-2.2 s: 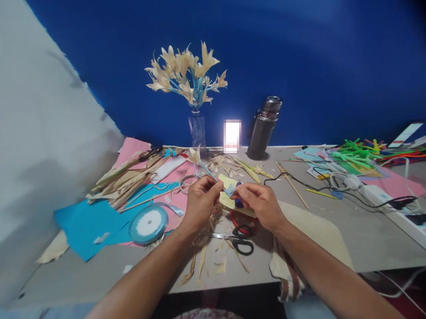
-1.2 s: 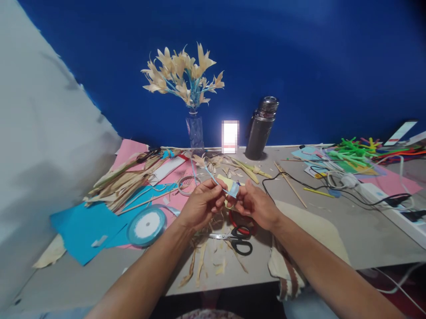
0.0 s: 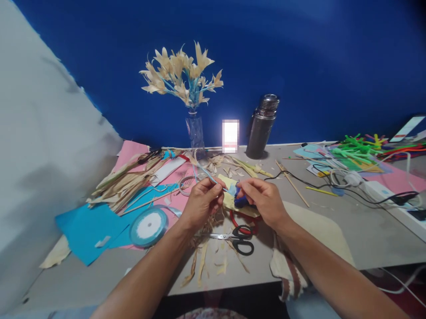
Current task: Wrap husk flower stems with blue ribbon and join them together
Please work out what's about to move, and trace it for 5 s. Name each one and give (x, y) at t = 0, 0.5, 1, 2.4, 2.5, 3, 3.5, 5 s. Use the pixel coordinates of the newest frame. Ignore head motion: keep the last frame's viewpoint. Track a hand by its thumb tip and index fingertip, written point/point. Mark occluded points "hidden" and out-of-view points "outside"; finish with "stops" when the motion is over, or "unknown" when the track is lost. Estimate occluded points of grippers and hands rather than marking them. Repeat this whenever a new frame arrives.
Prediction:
husk flower with blue ribbon-wrapped stem: (207, 174) (186, 164) (172, 169) (177, 182) (177, 182) (179, 184) (177, 186) (179, 180)
black-handled scissors: (234, 237) (234, 237) (246, 237) (231, 208) (231, 208) (231, 209) (231, 209) (235, 220)
left hand: (225, 186)/(223, 188) (209, 175)/(207, 176) (196, 186)/(198, 186) (205, 190)/(200, 189) (204, 189)/(199, 187) (206, 192)/(198, 188) (207, 194)/(198, 191) (196, 185)/(189, 183)
right hand: (241, 184)/(238, 191) (242, 220)/(242, 227) (257, 242)/(252, 239) (223, 222)/(245, 215) (222, 221)/(246, 215) (223, 223)/(244, 215) (222, 223)/(245, 217) (237, 249)/(249, 230)

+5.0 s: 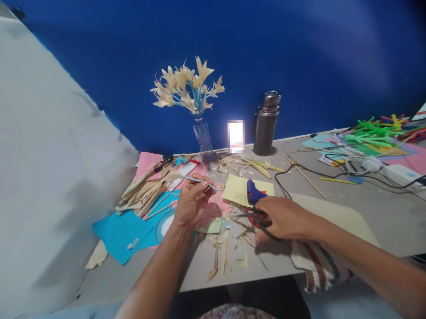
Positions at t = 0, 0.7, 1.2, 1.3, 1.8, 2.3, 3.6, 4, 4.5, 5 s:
husk flower with blue ribbon-wrapped stem: (194, 180) (217, 187) (217, 188) (217, 187) (219, 187) (212, 189) (221, 189) (223, 189) (230, 199) (236, 193)
black-handled scissors: (250, 214) (243, 219) (239, 227) stops
left hand: (210, 183)/(204, 182) (234, 196)/(227, 189) (233, 198)/(229, 191) (232, 197)/(227, 190) (235, 199)/(230, 192) (231, 192)/(227, 191) (224, 185)/(222, 191) (225, 185)/(224, 190) (232, 192)/(231, 199) (235, 196)/(242, 207)
right hand: (256, 241)/(266, 223) (254, 226)/(257, 220) (245, 237)/(250, 228) (245, 245)/(253, 232) (243, 223)/(246, 227) (228, 197)/(233, 200) (232, 198)/(232, 204) (233, 199)/(232, 204) (234, 188)/(237, 194) (238, 187)/(242, 191)

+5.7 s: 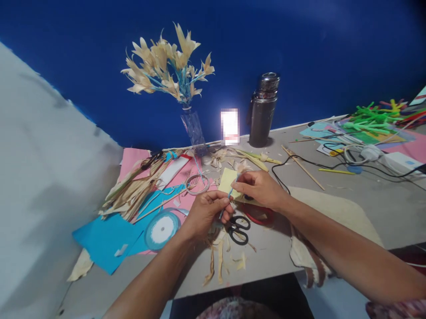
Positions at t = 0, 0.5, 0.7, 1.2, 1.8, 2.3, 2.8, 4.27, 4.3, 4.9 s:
husk flower with blue ribbon-wrapped stem: (231, 191) (226, 184) (228, 184) (223, 182) (215, 174) (224, 173) (222, 175) (225, 180) (224, 180) (232, 178)
blue hot glue gun: hidden (254, 189) (253, 188) (252, 187) (255, 185) (304, 145) (261, 180) (257, 182) (259, 182) (256, 189)
left hand: (233, 199)/(231, 202) (226, 195)/(226, 195) (226, 194)/(225, 191) (223, 191)/(220, 193) (219, 183)/(215, 188) (226, 184)/(224, 185) (224, 185)/(220, 192) (225, 186)/(223, 193) (225, 186)/(223, 193) (229, 188)/(228, 192)
right hand: (233, 185)/(237, 193) (260, 197)/(260, 189) (260, 196)/(262, 191) (259, 194)/(258, 187) (259, 192)/(262, 189) (303, 143)/(293, 149) (266, 191)/(257, 197) (259, 194)/(257, 199) (259, 193)/(257, 198) (255, 186)/(253, 180)

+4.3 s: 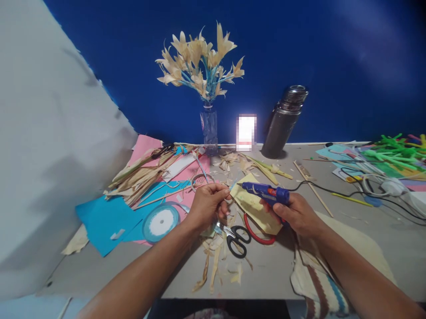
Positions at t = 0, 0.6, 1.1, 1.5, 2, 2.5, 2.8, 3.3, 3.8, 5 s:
husk flower with blue ribbon-wrapped stem: (234, 184) (243, 184) (246, 193) (249, 193) (249, 195) (246, 189) (250, 188) (256, 193) stops
blue hot glue gun: (270, 193) (265, 200) (261, 201) stops
left hand: (233, 191)/(230, 197) (238, 194)/(235, 197) (242, 199)/(238, 204) (245, 205)/(238, 205) (244, 207)/(238, 213) (235, 204)/(233, 208) (237, 206)/(237, 210) (246, 204)/(240, 211) (248, 215)/(240, 218) (249, 213)/(245, 218)
right hand: (268, 204)/(264, 209) (264, 196)/(262, 190) (246, 185)/(255, 195) (251, 184)/(258, 194) (254, 187)/(253, 191) (252, 189)/(253, 188) (251, 187)/(256, 192) (255, 188)/(255, 191) (259, 195)/(254, 199) (252, 198)/(251, 203)

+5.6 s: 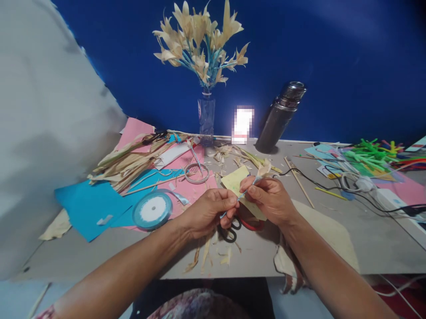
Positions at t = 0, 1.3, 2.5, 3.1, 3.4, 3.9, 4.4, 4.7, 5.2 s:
husk flower with blue ribbon-wrapped stem: (250, 186) (243, 183) (265, 170) (304, 157) (277, 145) (234, 141) (230, 146) (228, 149) (233, 150)
husk flower with blue ribbon-wrapped stem: (194, 153) (194, 153) (194, 153) (194, 153) (194, 153) (194, 152) (210, 147) (211, 153) (215, 152)
left hand: (242, 201)/(236, 208) (233, 197)/(233, 206) (227, 186)/(222, 204) (224, 205)/(229, 195) (207, 168)/(205, 180) (196, 165)/(195, 171) (214, 168)/(215, 174) (220, 177)/(222, 180) (228, 181)/(229, 185)
right hand: (247, 189)/(245, 194) (257, 179)/(242, 188) (274, 163)/(272, 170) (305, 154)/(306, 161) (271, 147)/(275, 156) (233, 137)/(242, 149) (230, 141)/(235, 151) (228, 145)/(231, 153) (237, 145)/(236, 149)

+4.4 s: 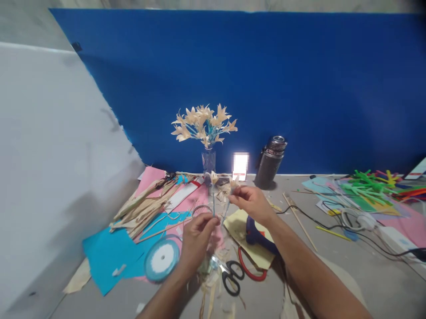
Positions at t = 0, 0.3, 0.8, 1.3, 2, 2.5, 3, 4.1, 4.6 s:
husk flower with blue ribbon-wrapped stem: (229, 200) (227, 207) (231, 208) (233, 211) (223, 206) (223, 194) (220, 193) (208, 205) (215, 195)
husk flower with blue ribbon-wrapped stem: (214, 195) (215, 202) (218, 204) (214, 201) (214, 191) (201, 212) (196, 204) (195, 213) (216, 212)
left hand: (217, 219)/(218, 223) (222, 228)/(224, 231) (228, 234)/(230, 237) (228, 228)/(226, 227) (228, 227)/(230, 229) (228, 228)/(232, 234) (217, 221)/(218, 217) (213, 221)/(210, 223) (221, 227)/(224, 224)
right hand: (228, 197)/(233, 203) (226, 206)/(229, 209) (232, 208)/(232, 209) (228, 226)/(228, 222) (228, 221)/(227, 224) (227, 219)/(227, 216) (226, 216)/(228, 226) (216, 232)/(217, 240) (218, 230)/(228, 239)

